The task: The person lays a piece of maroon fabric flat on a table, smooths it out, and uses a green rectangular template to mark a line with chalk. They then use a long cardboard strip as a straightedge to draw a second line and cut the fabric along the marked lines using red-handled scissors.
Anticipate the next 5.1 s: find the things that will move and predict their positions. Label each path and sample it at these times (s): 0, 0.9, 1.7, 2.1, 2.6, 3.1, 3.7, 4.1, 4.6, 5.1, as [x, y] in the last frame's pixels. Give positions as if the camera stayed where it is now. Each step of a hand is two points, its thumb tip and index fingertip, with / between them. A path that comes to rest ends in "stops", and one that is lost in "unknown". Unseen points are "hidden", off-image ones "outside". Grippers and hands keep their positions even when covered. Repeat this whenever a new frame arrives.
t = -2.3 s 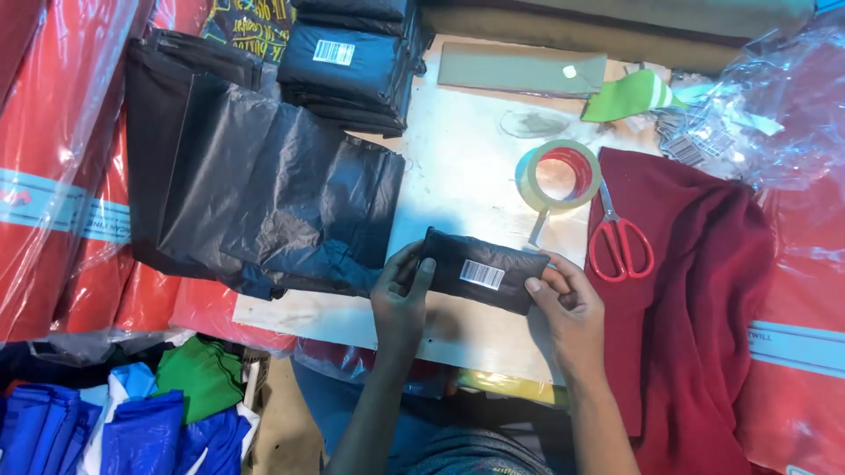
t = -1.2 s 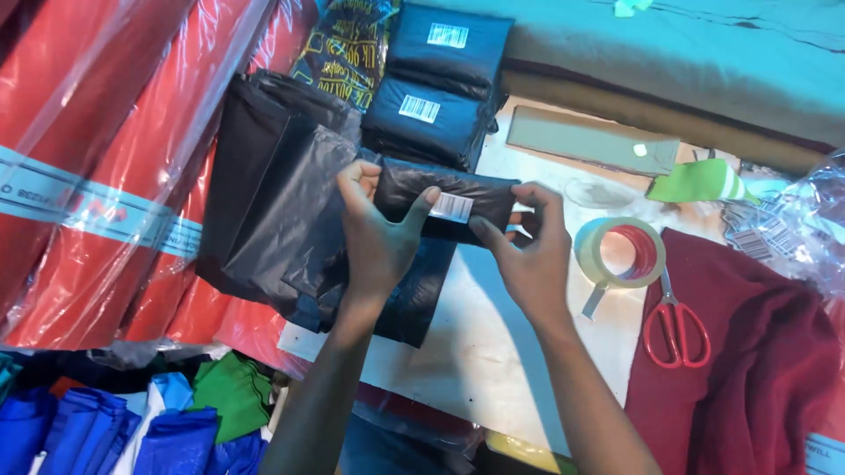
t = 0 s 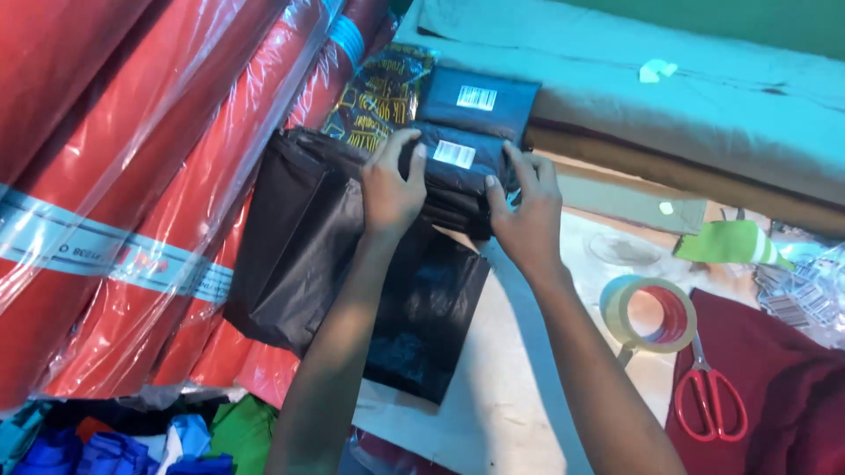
small white paper scrap: hidden [585, 386] [605, 407] [598, 409] [612, 422] [614, 418] [609, 417] [605, 417] [606, 423] [601, 426]
left hand: [421, 145]/[420, 128] [558, 376]/[576, 363] [593, 415]/[603, 388] [582, 409]/[577, 396] [593, 420]/[583, 418] [606, 419]/[604, 415] [607, 424]/[611, 404] [598, 416]/[608, 406] [600, 419]/[604, 416] [596, 415]/[599, 417]
right hand: [497, 179]/[506, 141] [586, 393]/[589, 362] [621, 421]/[622, 415] [605, 423]/[618, 405] [633, 426]/[637, 415] [625, 422]/[641, 415] [614, 425]/[616, 414] [606, 423]/[612, 418] [607, 426]/[610, 423] [608, 425]/[606, 423]

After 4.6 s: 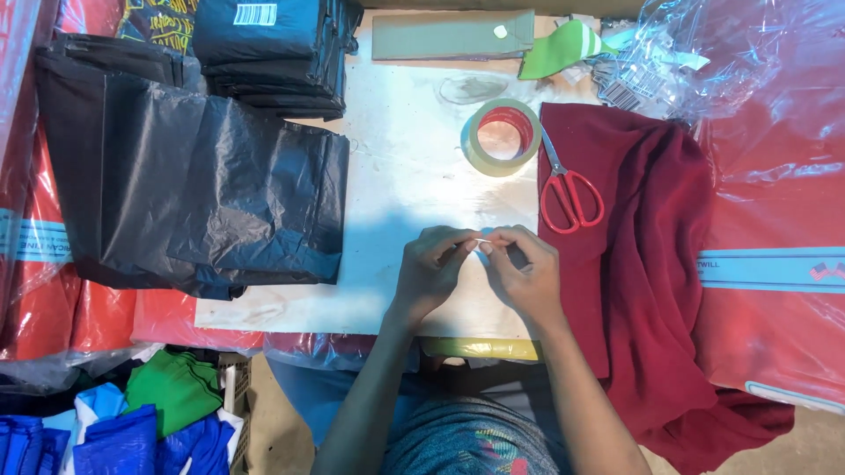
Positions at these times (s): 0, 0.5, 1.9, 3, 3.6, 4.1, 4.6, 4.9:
roll of clear tape: [500, 137] [500, 137] [500, 137] [500, 137] [500, 137] [500, 137] [500, 137] [510, 104]
left hand: [475, 241]/[478, 237] [470, 238]/[474, 240] [470, 240]/[475, 227] [506, 202]/[503, 201] [530, 203]/[523, 192] [519, 204]/[517, 193] [510, 209]/[515, 196] [492, 182]/[502, 171]
right hand: [483, 245]/[482, 240] [485, 244]/[482, 243] [581, 138]/[579, 109] [535, 237]/[526, 229] [548, 237]/[539, 228] [537, 229]/[552, 213] [542, 228]/[552, 206] [527, 170]/[538, 123]

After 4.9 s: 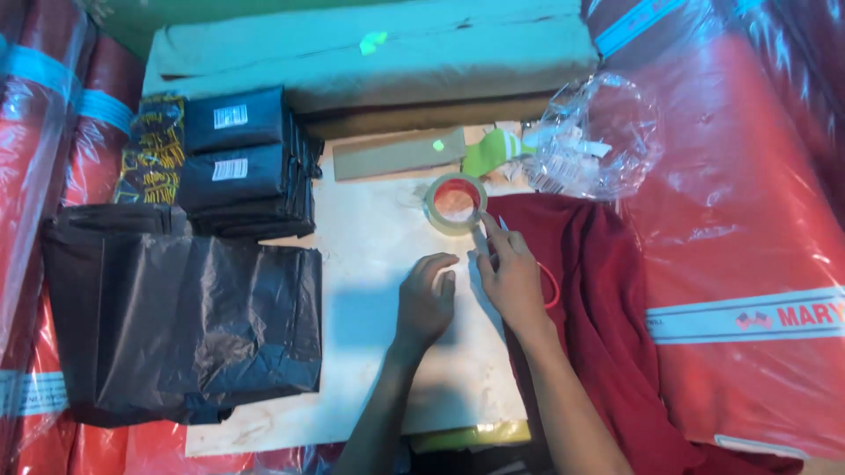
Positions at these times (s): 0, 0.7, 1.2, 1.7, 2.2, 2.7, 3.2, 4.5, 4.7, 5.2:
roll of clear tape: [456, 203] [487, 97] [502, 42] [502, 42] [502, 42] [502, 42] [502, 42] [502, 42] hidden hidden
red-handled scissors: [531, 267] [531, 267] [531, 267] [517, 273] [562, 296] [583, 313] [605, 315] [591, 293] [593, 286] [591, 285]
maroon fabric: [585, 317] [585, 317] [585, 317] [585, 317] [585, 317] [582, 325] [578, 325] [458, 335] [461, 332] [466, 332]
left hand: [452, 271]/[459, 260] [454, 151]/[461, 116] [484, 109]/[491, 90] [470, 298]/[473, 292] [510, 319]/[506, 310] [527, 326]/[509, 301] [539, 346]/[527, 338] [334, 357]/[336, 332] [342, 354]/[342, 330] [488, 417]/[467, 351]
right hand: [481, 255]/[482, 216] [484, 140]/[494, 117] [486, 117]/[495, 71] [499, 301]/[515, 267] [572, 305]/[560, 292] [595, 319]/[594, 298] [614, 325]/[617, 306] [617, 298]/[619, 276] [608, 306]/[622, 283] [586, 366]/[585, 352]

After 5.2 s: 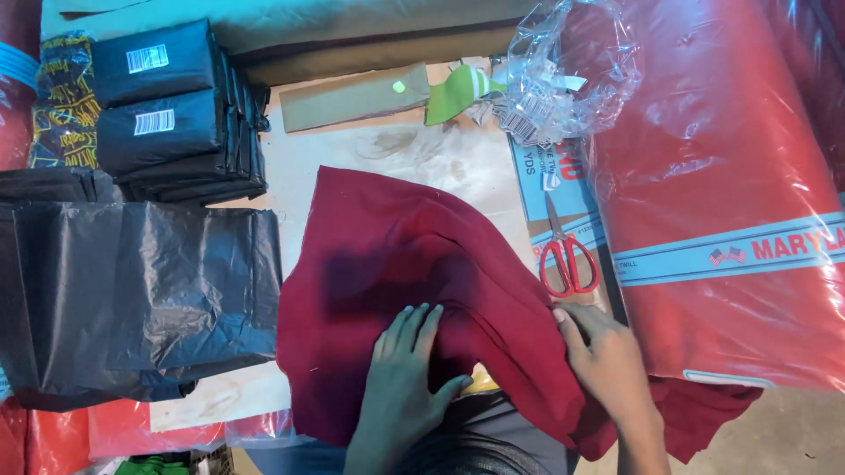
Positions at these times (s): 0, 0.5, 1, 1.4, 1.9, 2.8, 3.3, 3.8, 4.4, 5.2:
maroon fabric: [436, 290] [469, 287] [484, 270] [478, 272] [474, 273] [476, 277] [466, 290] [442, 256] [442, 245] [457, 258]
left hand: [461, 373]/[438, 310] [426, 366]/[435, 320] [435, 374]/[452, 367] [426, 355]/[409, 360] [402, 376]/[405, 353] [436, 401]/[429, 346] [379, 233]/[385, 223] [352, 130]/[345, 134] [363, 257]/[359, 235] [354, 334]/[335, 307]
right hand: [559, 316]/[558, 302] [609, 262]/[607, 262] [615, 176]/[613, 187] [595, 210]/[601, 187] [540, 324]/[524, 296] [557, 374]/[561, 370] [561, 210]/[561, 201] [526, 152]/[530, 143] [466, 296]/[463, 282] [539, 307]/[517, 278]

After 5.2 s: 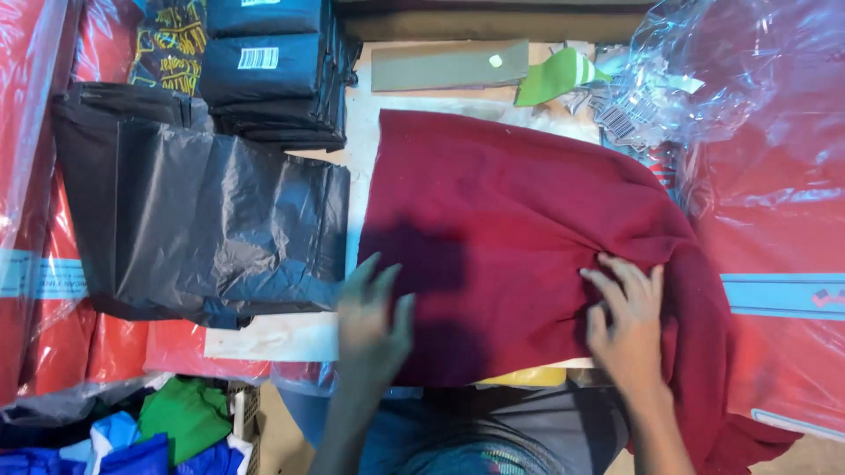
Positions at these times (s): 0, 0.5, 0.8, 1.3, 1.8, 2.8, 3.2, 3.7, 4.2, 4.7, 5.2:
left hand: [408, 299]/[394, 268] [371, 312]/[354, 280] [367, 307]/[363, 282] [382, 334]/[378, 293] [385, 336]/[386, 311] [385, 336]/[370, 338] [337, 330]/[341, 340] [343, 331]/[335, 322] [338, 322]/[334, 313] stops
right hand: [600, 310]/[583, 275] [530, 319]/[525, 305] [546, 325]/[531, 317] [565, 298]/[560, 309] [518, 349]/[526, 301] [517, 340]/[512, 330] [514, 366]/[500, 323] [536, 377]/[507, 344] [562, 345]/[572, 323] [528, 370]/[531, 322] [553, 367]/[553, 341]

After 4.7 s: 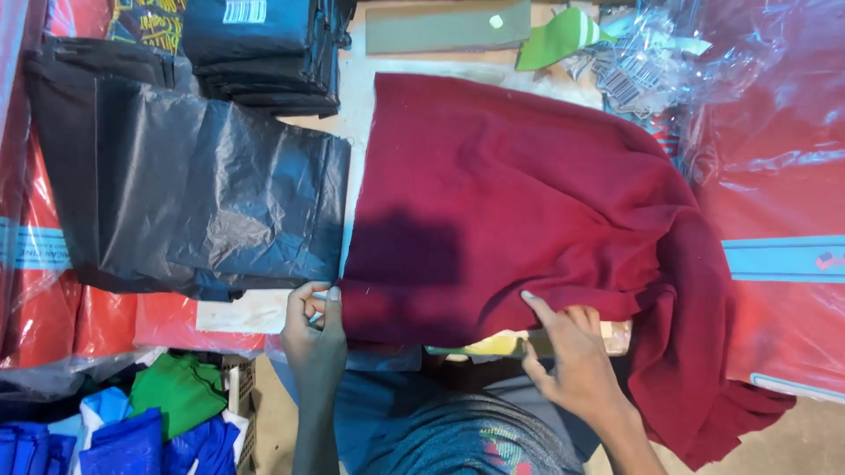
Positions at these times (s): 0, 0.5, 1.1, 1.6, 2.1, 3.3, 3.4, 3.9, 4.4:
left hand: [331, 293]/[330, 287] [329, 293]/[328, 286] [345, 297]/[335, 293] [345, 287]/[328, 282] [460, 88]/[454, 82] [503, 165]/[485, 122] [496, 179]/[477, 137] [446, 233]/[434, 191] [431, 237]/[429, 197]
right hand: [527, 342]/[531, 294] [552, 340]/[552, 313] [542, 374]/[536, 370] [608, 251]/[600, 259] [579, 113]/[583, 107] [519, 193]/[537, 143] [499, 218]/[517, 168] [494, 241]/[509, 193] [473, 255]/[495, 203]

